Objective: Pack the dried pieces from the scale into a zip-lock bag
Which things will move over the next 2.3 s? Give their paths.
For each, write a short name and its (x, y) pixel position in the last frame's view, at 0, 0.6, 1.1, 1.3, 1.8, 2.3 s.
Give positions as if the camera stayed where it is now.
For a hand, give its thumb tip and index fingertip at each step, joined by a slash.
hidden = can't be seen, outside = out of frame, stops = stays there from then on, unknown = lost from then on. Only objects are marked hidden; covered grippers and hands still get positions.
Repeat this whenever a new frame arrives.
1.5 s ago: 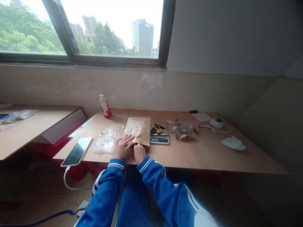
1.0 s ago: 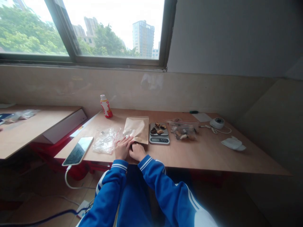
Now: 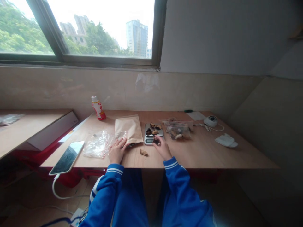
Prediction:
tan dried slice: (144, 153) (144, 153) (141, 154) (142, 151) (154, 126) (153, 125)
right hand: (154, 142)/(155, 135) (154, 138)/(151, 135) (141, 157)/(138, 156) (143, 154)/(140, 151) (154, 126)/(154, 125) (155, 126)/(154, 123)

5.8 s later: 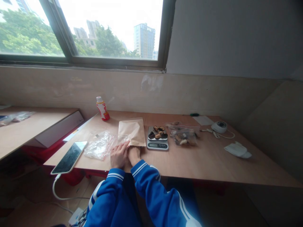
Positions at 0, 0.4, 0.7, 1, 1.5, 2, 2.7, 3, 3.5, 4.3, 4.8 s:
small tan dried slice: hidden hidden (135, 154) (153, 132) (160, 131) hidden hidden hidden hidden hidden hidden
curved brown dried slice: hidden hidden hidden hidden hidden (162, 128) (171, 141) (171, 141) (174, 145) (179, 151) (181, 152)
right hand: (128, 145)/(126, 143) (129, 151)/(129, 147) (134, 156)/(136, 152) (151, 134)/(152, 133) (160, 132)/(160, 130) (163, 127)/(162, 126) (176, 145)/(173, 141) (173, 143)/(170, 139) (164, 132)/(164, 130) (178, 152)/(176, 150) (178, 153)/(175, 151)

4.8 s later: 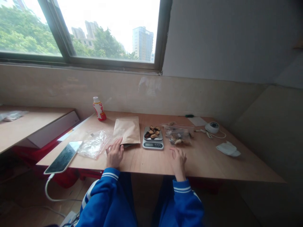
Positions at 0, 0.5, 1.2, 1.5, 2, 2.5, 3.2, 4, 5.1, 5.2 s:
small clear zip-lock bag: hidden hidden hidden hidden hidden hidden hidden (110, 143) (143, 141) (143, 142)
left hand: (122, 146)/(123, 138) (121, 146)/(123, 140) (118, 137)/(119, 133) (120, 137)/(120, 134) (122, 142)/(123, 138) (124, 144)/(125, 140) (127, 145)/(128, 142) (120, 145)/(121, 142) (139, 162)/(142, 150) (140, 162)/(142, 151)
right hand: (172, 152)/(170, 150) (166, 157)/(162, 155) (126, 156)/(122, 148) (123, 148)/(121, 149) (121, 136)/(117, 138) (126, 138)/(125, 142) (159, 140)/(158, 141) (159, 155)/(156, 157) (141, 156)/(140, 155) (142, 156)/(140, 156)

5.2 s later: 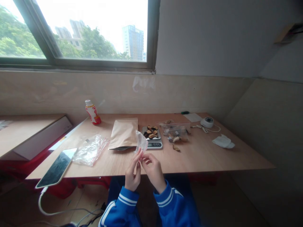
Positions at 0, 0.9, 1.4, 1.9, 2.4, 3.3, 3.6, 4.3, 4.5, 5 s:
small clear zip-lock bag: (142, 143) (131, 150) (132, 149) (131, 149) (135, 154) (139, 148) (134, 148) stops
curved brown dried slice: (177, 148) (177, 148) (177, 148) (177, 148) (177, 148) (177, 148) (176, 148) (175, 149) (170, 142) (159, 134)
small dark dried piece: hidden hidden hidden hidden hidden (158, 137) (167, 139) (185, 144) stops
left hand: (140, 164)/(141, 152) (122, 151)/(125, 148) (127, 152)/(130, 141) (127, 152)/(130, 141) (126, 153)/(132, 145) (131, 146)/(134, 143) (130, 147)/(133, 144) (132, 147)/(134, 145) stops
right hand: (141, 158)/(140, 158) (158, 136)/(157, 136) (159, 136)/(158, 137) (162, 138)/(160, 138) (139, 157)/(138, 152) (157, 136)/(157, 136) (165, 137)/(164, 139) (174, 150)/(171, 148) (167, 142)/(166, 140) (170, 145)/(168, 143)

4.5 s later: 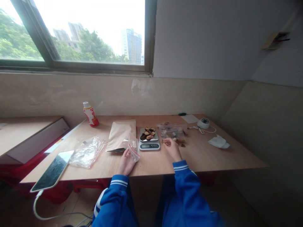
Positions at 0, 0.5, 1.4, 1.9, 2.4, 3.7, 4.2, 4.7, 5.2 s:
small clear zip-lock bag: (133, 148) (133, 148) (133, 149) (132, 149) (133, 150) (135, 150) (146, 144) (149, 148) (147, 154)
curved brown dried slice: (167, 143) (157, 136) (157, 136) (157, 136) (157, 136) hidden hidden hidden hidden
left hand: (130, 148)/(133, 144) (130, 148)/(133, 146) (130, 149)/(132, 147) (129, 150)/(131, 147) (130, 149)/(131, 147) (131, 149)/(134, 146) (140, 155)/(134, 147) (147, 155)/(145, 155) (144, 151)/(142, 151)
right hand: (165, 143)/(163, 141) (168, 146)/(165, 144) (169, 151)/(165, 151) (168, 151)/(165, 152) (166, 150)/(163, 149) (150, 132)/(148, 133) (152, 144)/(149, 141) (157, 142)/(154, 142) (157, 138)/(155, 132)

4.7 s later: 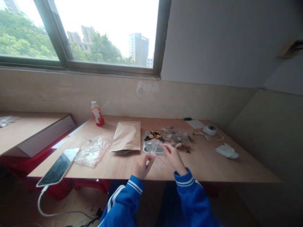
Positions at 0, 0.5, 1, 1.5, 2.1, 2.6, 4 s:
small clear zip-lock bag: (154, 152) (152, 158) (151, 155) (148, 147) (147, 149) (146, 150) (145, 152)
dark round dried slice: hidden (161, 139) (164, 138) (151, 155) (151, 159) (149, 160) (148, 161)
left hand: (152, 159)/(150, 159) (149, 155)/(147, 155) (147, 154)/(146, 153) (143, 152)/(142, 150) (141, 151)/(141, 149) (140, 150)/(140, 148) (139, 151)/(138, 148)
right hand: (163, 147)/(159, 146) (162, 141)/(160, 136) (164, 139)/(162, 135) (159, 136)/(156, 133) (155, 142)/(154, 139) (159, 140)/(157, 139) (147, 141)/(146, 138)

